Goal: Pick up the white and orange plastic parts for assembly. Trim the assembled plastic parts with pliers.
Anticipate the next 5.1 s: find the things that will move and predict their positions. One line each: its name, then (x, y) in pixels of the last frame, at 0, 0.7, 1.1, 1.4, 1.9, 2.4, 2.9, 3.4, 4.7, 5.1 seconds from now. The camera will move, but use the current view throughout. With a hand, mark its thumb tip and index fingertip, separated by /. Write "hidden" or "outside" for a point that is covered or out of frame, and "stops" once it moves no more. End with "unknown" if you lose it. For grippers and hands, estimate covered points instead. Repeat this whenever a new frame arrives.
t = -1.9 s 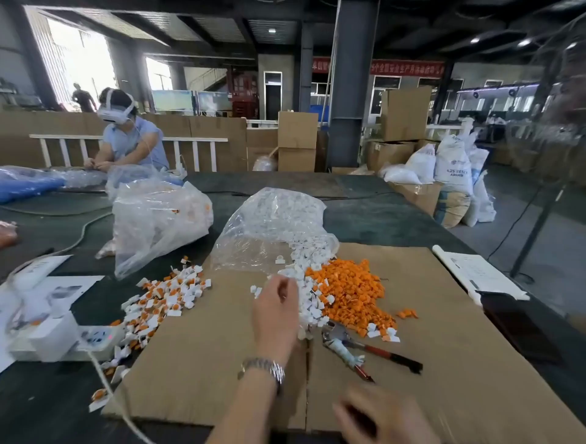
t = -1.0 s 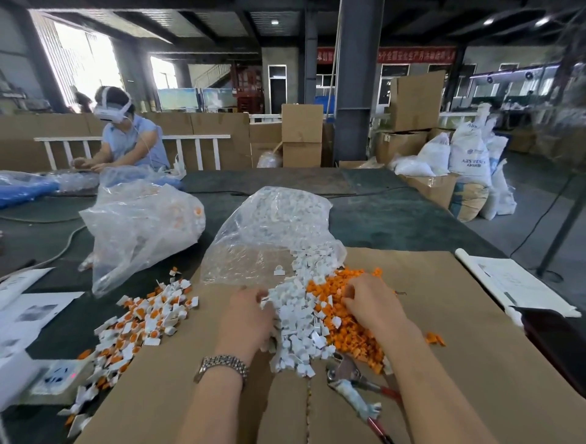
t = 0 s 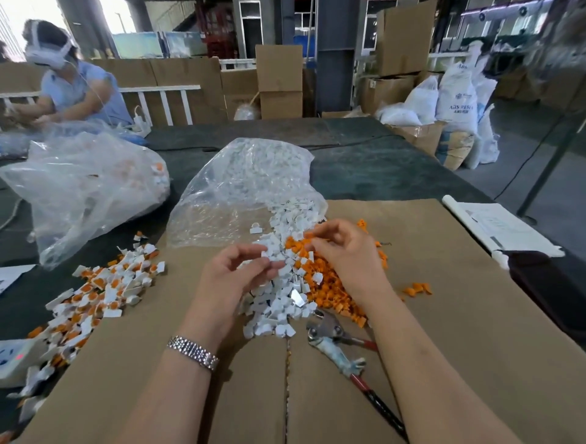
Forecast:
pliers with red and black handles: (344, 356) (344, 356) (344, 356) (344, 356) (344, 356) (344, 356) (327, 322) (302, 239) (327, 221) (313, 247)
small orange plastic part: (308, 236) (285, 242) (281, 251) (284, 255) (284, 255) (275, 257) (269, 260) (277, 261) (280, 260) (268, 258)
left hand: (267, 259)/(265, 252) (277, 260)/(267, 246) (284, 261)/(272, 255) (283, 266)/(284, 254) (282, 261)/(285, 255) (270, 260)/(276, 257) (263, 256)/(272, 259) (267, 257)/(275, 265) (276, 259)/(283, 261) (264, 254)/(268, 259)
right hand: (313, 240)/(314, 234) (289, 241)/(288, 235) (286, 250)/(283, 250) (287, 254)/(286, 253) (288, 256)/(288, 255) (300, 280)/(310, 269) (320, 336)/(344, 330) (289, 250)/(294, 248) (298, 210)/(306, 227) (287, 241)/(295, 249)

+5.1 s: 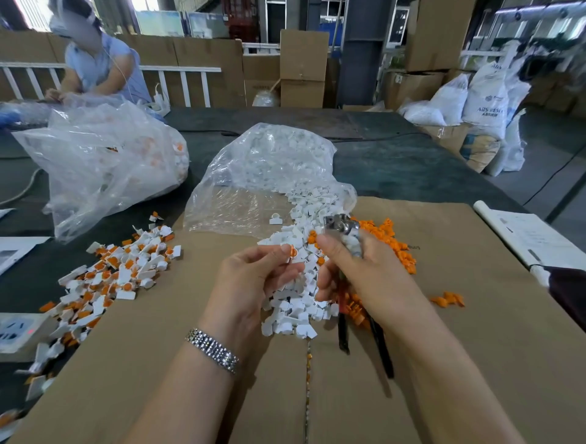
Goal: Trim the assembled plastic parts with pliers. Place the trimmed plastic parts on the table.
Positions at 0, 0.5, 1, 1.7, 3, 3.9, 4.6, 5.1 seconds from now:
pliers with red and black handles: (350, 247) (322, 268) (301, 263) (318, 268) (436, 280) stops
small white plastic part: (288, 253) (273, 231) (271, 231) (277, 244) hidden hidden hidden hidden
small orange plastic part: (293, 253) (278, 230) (275, 230) (282, 242) hidden hidden hidden hidden
small white plastic part: hidden hidden hidden hidden (245, 262) (303, 238) (303, 242) (297, 243)
small orange plastic part: hidden hidden hidden hidden hidden (319, 235) (310, 240) (303, 243)
left hand: (290, 248)/(291, 253) (275, 227)/(275, 233) (273, 230)/(272, 236) (277, 236)/(281, 243) (242, 266)/(250, 252) (303, 248)/(309, 230) (308, 246)/(303, 233) (300, 242)/(295, 244)
right hand: (318, 237)/(325, 246) (306, 267)/(298, 292) (286, 265)/(298, 295) (299, 258)/(319, 304) (355, 255)/(342, 257) (321, 236)/(324, 223) (311, 237)/(315, 244) (310, 239)/(308, 242)

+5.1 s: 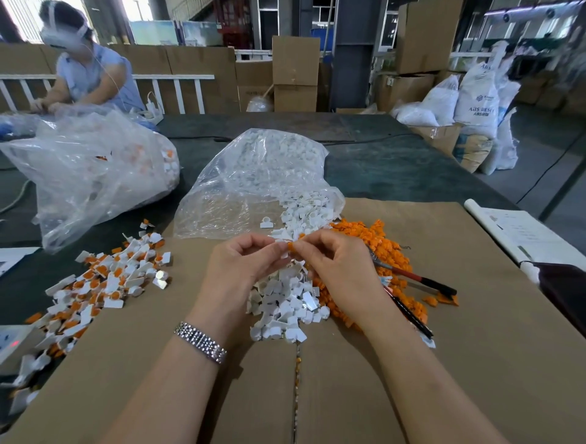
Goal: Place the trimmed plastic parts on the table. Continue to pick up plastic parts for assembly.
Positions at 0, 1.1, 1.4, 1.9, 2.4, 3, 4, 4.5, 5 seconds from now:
pliers with red and black handles: (392, 277) (392, 277) (392, 277) (369, 255) (310, 266) (297, 267) (353, 259) (414, 293) (414, 293)
small white plastic part: (285, 247) (288, 250) (284, 254) (277, 248) (280, 240) (278, 242) (286, 253) (296, 252) (300, 253)
small orange plastic part: (291, 246) (296, 252) (291, 253) (282, 246) (285, 239) (283, 242) (291, 249) (266, 248) (245, 247)
left hand: (287, 246)/(283, 248) (291, 256)/(288, 255) (288, 257)/(284, 254) (279, 249)/(276, 244) (282, 241)/(281, 239) (280, 245)/(278, 245) (285, 249)/(284, 246) (293, 254)/(291, 255) (300, 258)/(299, 258)
right hand: (297, 242)/(296, 246) (295, 258)/(294, 242) (306, 248)/(310, 235) (365, 262)/(382, 271) (304, 262)/(309, 289) (283, 260)/(309, 296) (340, 265)/(368, 261) (298, 254)/(307, 263) (307, 253)/(322, 275)

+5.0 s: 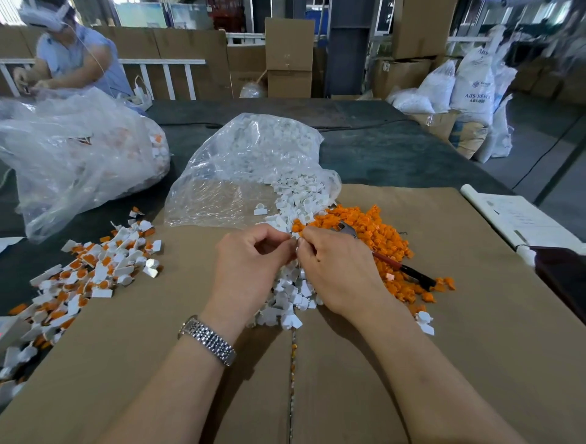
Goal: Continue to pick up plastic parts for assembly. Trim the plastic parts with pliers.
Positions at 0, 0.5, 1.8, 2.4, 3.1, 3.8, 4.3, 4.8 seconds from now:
small white plastic part: (295, 238) (212, 231) hidden hidden hidden hidden hidden hidden
small orange plastic part: (238, 233) (218, 232) hidden hidden hidden hidden hidden hidden
small white plastic part: hidden hidden (244, 236) (280, 229) (289, 228) (288, 216) stops
left hand: (295, 243)/(295, 243) (207, 226)/(211, 228) (246, 238)/(253, 222) (278, 234)/(281, 228) (293, 239)/(288, 224) (288, 231)/(287, 220) stops
right hand: (303, 238)/(318, 260) (342, 222)/(338, 226) (315, 230)/(310, 229) (303, 221)/(301, 218) (299, 227)/(298, 226) (301, 222)/(298, 216) (302, 225)/(301, 216) (301, 225)/(297, 211)

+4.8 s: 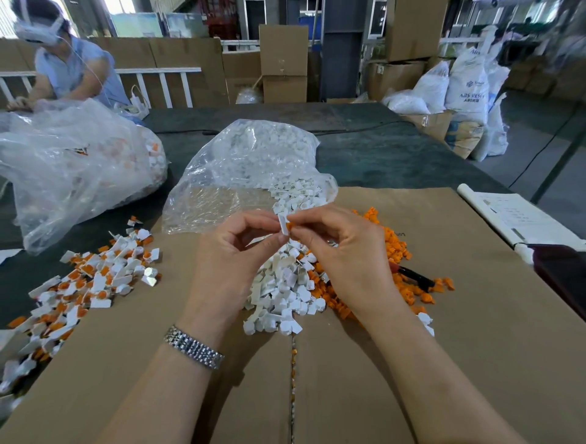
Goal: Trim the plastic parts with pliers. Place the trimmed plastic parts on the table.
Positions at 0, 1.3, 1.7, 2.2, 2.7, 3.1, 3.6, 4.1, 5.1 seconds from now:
pliers with red and black handles: (403, 271) (403, 271) (403, 271) (403, 271) (403, 271) (349, 244) (298, 258) (280, 260) (351, 240)
small white plastic part: (283, 224) (279, 240) (279, 242) (280, 242) (270, 240) (262, 234) (264, 227) (261, 227) hidden
small orange plastic part: (289, 226) (286, 243) (287, 242) (287, 243) (276, 239) (269, 233) (269, 226) (268, 229) hidden
left hand: (288, 237)/(282, 228) (280, 246)/(281, 244) (279, 244)/(281, 243) (280, 249)/(280, 247) (272, 244)/(270, 241) (268, 236)/(266, 234) (269, 225)/(264, 224) (265, 231)/(266, 231) (229, 261)/(233, 253)
right hand: (297, 230)/(293, 216) (283, 254)/(281, 229) (285, 248)/(286, 232) (285, 250)/(284, 234) (334, 246)/(361, 238) (348, 254)/(369, 265) (297, 265)/(296, 276) (275, 258)/(297, 287) (339, 250)/(368, 238)

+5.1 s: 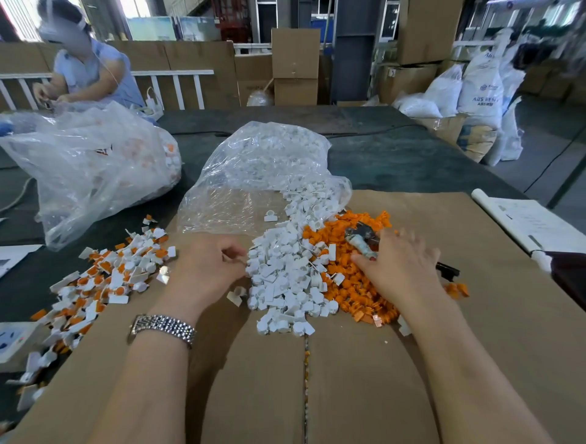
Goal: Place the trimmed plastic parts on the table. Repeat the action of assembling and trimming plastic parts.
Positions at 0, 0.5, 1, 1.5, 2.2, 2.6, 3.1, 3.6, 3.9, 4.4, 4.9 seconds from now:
pliers with red and black handles: (368, 244) (427, 279) (427, 279) (427, 279) (427, 279) (427, 279) (427, 279) (427, 279) (427, 279) (427, 279) (364, 225)
small white plastic part: hidden (252, 249) (287, 244) (297, 240) (304, 248) (296, 238) (295, 236) (291, 237) (292, 239) (284, 238) (279, 235)
small orange plastic part: hidden hidden hidden (314, 236) (310, 247) (306, 238) (304, 238) (299, 239) (300, 241) (291, 237) (286, 234)
left hand: (242, 261)/(247, 253) (254, 253)/(254, 244) (287, 254)/(284, 241) (295, 255)/(301, 239) (307, 250)/(308, 238) (294, 245)/(300, 231) (301, 241)/(300, 235) (297, 244)/(297, 236) (297, 245)/(296, 239) (289, 243)/(286, 235) (285, 237)/(284, 232)
right hand: (352, 253)/(381, 241) (339, 250)/(338, 247) (334, 255)/(332, 254) (319, 235)/(323, 229) (311, 245)/(311, 241) (307, 244)/(303, 228) (305, 244)/(299, 226) (313, 238)/(310, 218) (306, 246)/(300, 232) (331, 232)/(340, 218) (362, 236)/(370, 253)

